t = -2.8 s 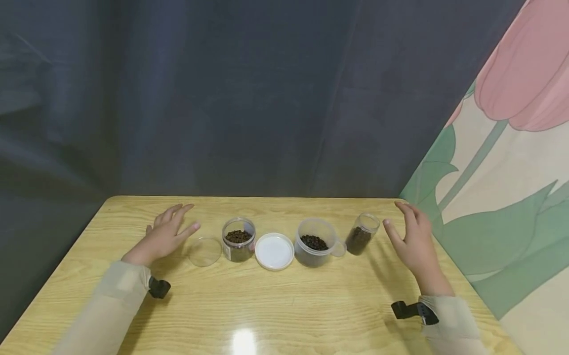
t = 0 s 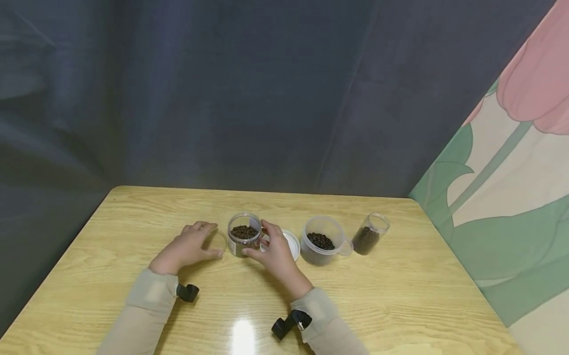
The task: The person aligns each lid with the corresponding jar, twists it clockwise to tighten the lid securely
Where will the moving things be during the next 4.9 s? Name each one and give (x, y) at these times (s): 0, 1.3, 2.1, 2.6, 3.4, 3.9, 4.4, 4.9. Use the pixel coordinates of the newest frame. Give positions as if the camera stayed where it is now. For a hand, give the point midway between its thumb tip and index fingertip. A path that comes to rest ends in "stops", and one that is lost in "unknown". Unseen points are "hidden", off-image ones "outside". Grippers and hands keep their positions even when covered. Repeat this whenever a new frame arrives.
clear plastic lid: (211, 244) (207, 233) (205, 226) (210, 220) (208, 226) (223, 240) (229, 242) (236, 247)
short clear jar of coffee beans: (244, 236) (243, 239) (240, 242) (238, 243) (238, 256) (240, 263) stops
left hand: (227, 239) (221, 224) (217, 217) (217, 212) (208, 224) (223, 242) (230, 247) (234, 253)
right hand: (258, 235) (255, 238) (252, 241) (251, 243) (250, 256) (251, 262) stops

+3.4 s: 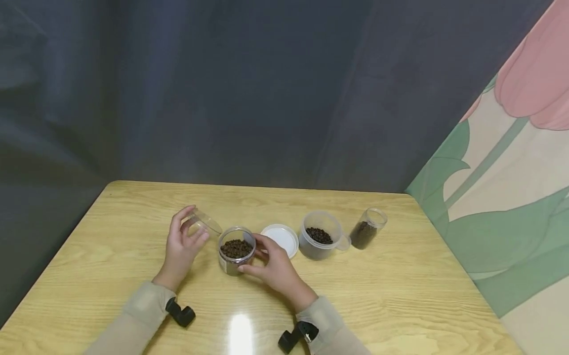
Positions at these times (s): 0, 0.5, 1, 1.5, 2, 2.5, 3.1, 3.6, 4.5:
clear plastic lid: (206, 222) (222, 235) (228, 238) (235, 243) stops
left hand: (207, 220) (222, 238) (229, 243) (233, 248) (236, 252) (235, 254) (235, 253) (240, 243) (240, 242)

